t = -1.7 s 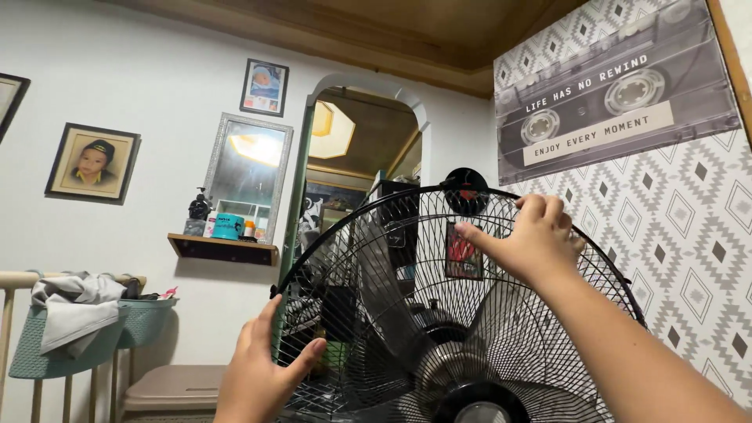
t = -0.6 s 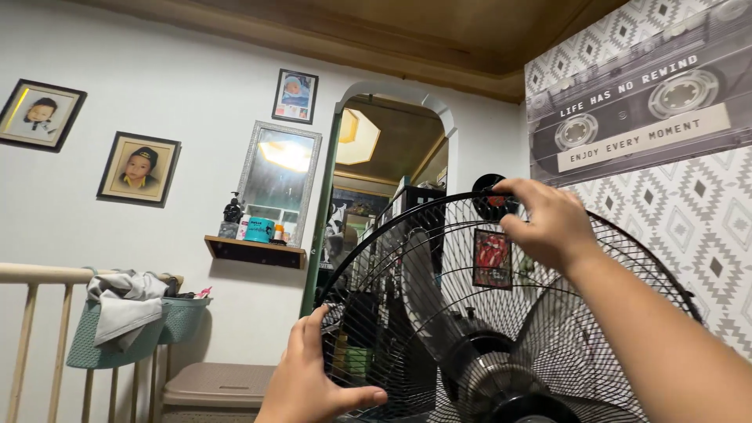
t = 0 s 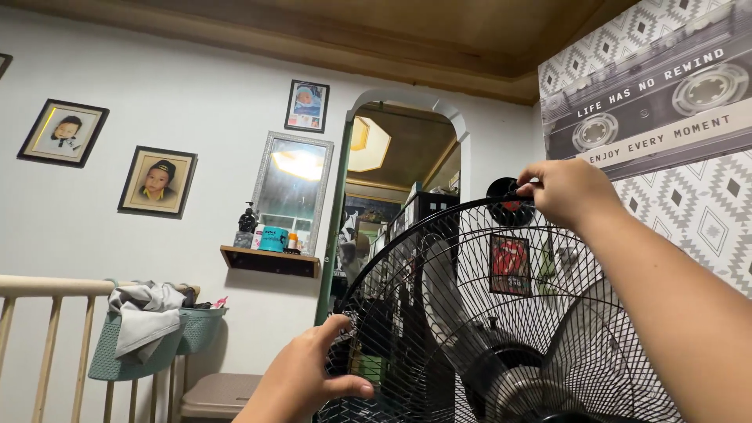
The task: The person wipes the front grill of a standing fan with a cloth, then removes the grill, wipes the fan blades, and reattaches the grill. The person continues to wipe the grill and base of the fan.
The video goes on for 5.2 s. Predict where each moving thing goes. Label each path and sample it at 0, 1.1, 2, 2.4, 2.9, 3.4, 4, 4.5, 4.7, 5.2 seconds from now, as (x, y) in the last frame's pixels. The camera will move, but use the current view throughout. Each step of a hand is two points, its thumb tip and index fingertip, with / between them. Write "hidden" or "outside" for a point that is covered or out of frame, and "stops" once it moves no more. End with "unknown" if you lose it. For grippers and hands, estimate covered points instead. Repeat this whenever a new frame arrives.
black wire fan grill: (529, 364) (533, 371) (521, 361) (523, 362) (535, 377) (523, 366) (534, 369) (532, 367) (531, 368) (531, 380)
left hand: (375, 397)/(349, 318) (378, 393)/(357, 319) (379, 386)/(357, 312) (379, 386)/(359, 312) (372, 385)/(352, 312) (372, 384)/(351, 312) (371, 386)/(340, 276) (377, 382)/(341, 282) stops
right hand: (539, 189)/(521, 186) (541, 184)/(516, 180) (526, 188)/(521, 190) (565, 193)/(568, 176) (559, 240)/(568, 192) (508, 225)/(516, 176) (509, 222)/(517, 179) (511, 211)/(522, 190) (514, 206)/(522, 193) (529, 203)/(529, 186)

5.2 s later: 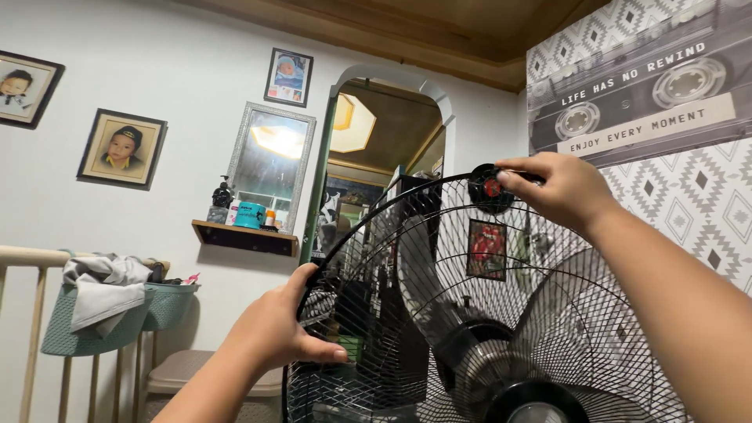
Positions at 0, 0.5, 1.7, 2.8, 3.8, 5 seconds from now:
black wire fan grill: (499, 352) (519, 371) (494, 362) (491, 365) (491, 360) (526, 362)
left hand: (345, 361)/(310, 262) (347, 362)/(312, 261) (329, 361)/(290, 293) (338, 420)/(266, 387) (337, 418)/(263, 403) outside
right hand: (504, 182)/(505, 165) (662, 270)/(702, 235) outside outside outside outside

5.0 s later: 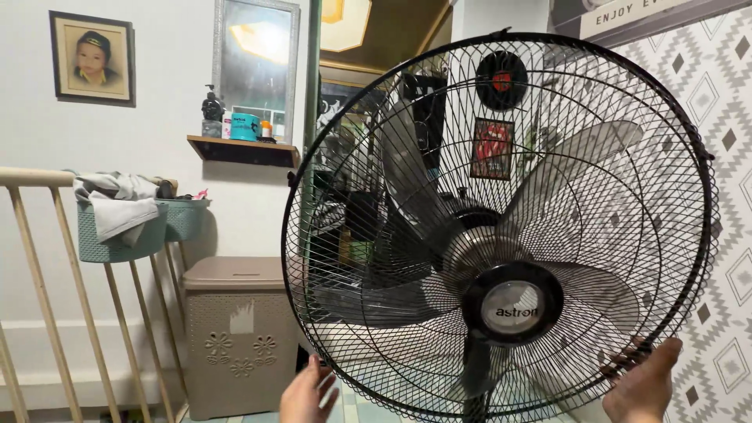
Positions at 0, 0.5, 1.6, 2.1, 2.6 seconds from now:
black wire fan grill: (503, 258) (499, 254) (485, 252) (500, 251) (498, 254)
left hand: (312, 358)/(321, 360) (320, 339)/(327, 342) (330, 328)/(316, 332) (332, 333)/(307, 343) (341, 342)/(319, 347)
right hand: (684, 346)/(637, 343) (680, 352)/(652, 340) (634, 329)/(663, 311) (646, 330)/(672, 312) (647, 337)/(661, 318)

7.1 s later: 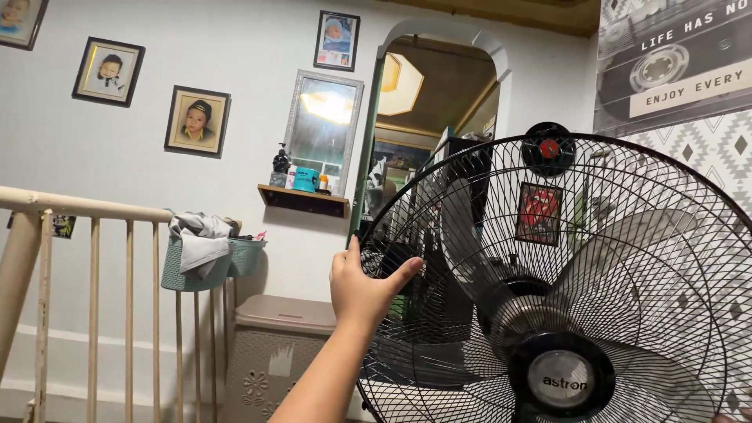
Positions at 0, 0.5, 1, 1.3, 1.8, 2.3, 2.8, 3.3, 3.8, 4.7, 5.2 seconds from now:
black wire fan grill: (552, 323) (557, 321) (556, 322) (558, 319) (552, 315) (545, 317) (559, 327) (563, 318) (561, 323) (567, 334) (561, 323)
left hand: (420, 266)/(350, 241) (420, 262)/(349, 232) (419, 259)/(362, 230) (416, 258)/(363, 229) (399, 265)/(347, 232) (396, 287)/(335, 262) (395, 302)/(343, 260) (441, 243)/(388, 179) (427, 265)/(387, 201) (420, 285)/(374, 220) (400, 317)/(344, 246)

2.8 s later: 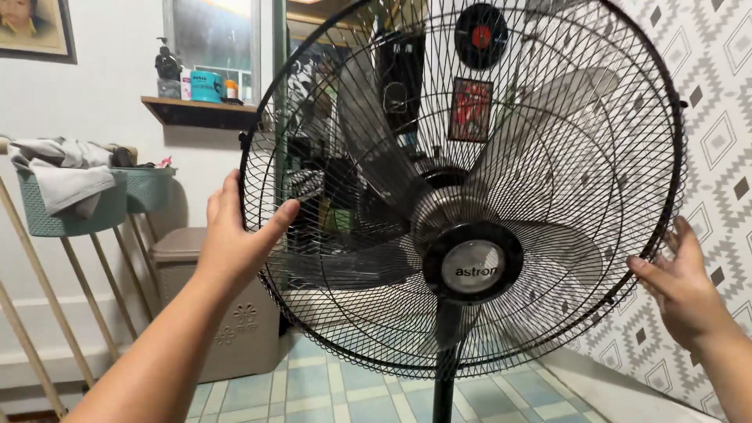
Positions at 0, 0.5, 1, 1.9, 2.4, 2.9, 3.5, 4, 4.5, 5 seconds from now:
left hand: (294, 207)/(229, 167) (337, 130)/(267, 52) (322, 157)/(269, 83) (320, 185)/(258, 111) (302, 224)/(226, 149) (291, 305)/(245, 233) (326, 383)/(290, 309) outside/(324, 349) outside/(386, 372) outside/(379, 411)
right hand: (638, 256)/(674, 219) (655, 102)/(687, 74) (633, 154)/(679, 83) (633, 159)/(681, 80) (638, 228)/(712, 157) (596, 323)/(655, 257) outside/(550, 332) outside/(571, 379) outside/(558, 388) outside

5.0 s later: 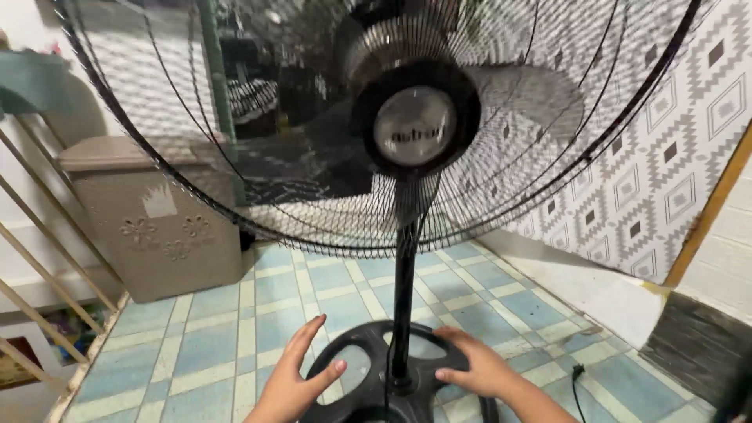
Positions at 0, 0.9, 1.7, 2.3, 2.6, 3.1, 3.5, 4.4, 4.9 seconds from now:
black wire fan grill: (399, 100) (399, 100) (399, 100) (399, 100) (399, 100) (399, 100) (399, 100) (394, 40) (350, 40)
off-white cleaning cloth: outside outside outside outside (411, 359) (396, 241) outside hidden outside
left hand: (342, 363)/(323, 315) (305, 412)/(284, 380) (310, 416)/(295, 386) outside/(389, 372) (384, 365)/(374, 354) (308, 209)/(298, 202) outside outside outside
right hand: (441, 378)/(435, 332) outside/(478, 386) outside (413, 397)/(414, 399) (420, 338)/(411, 306) (452, 224)/(444, 196) outside outside outside

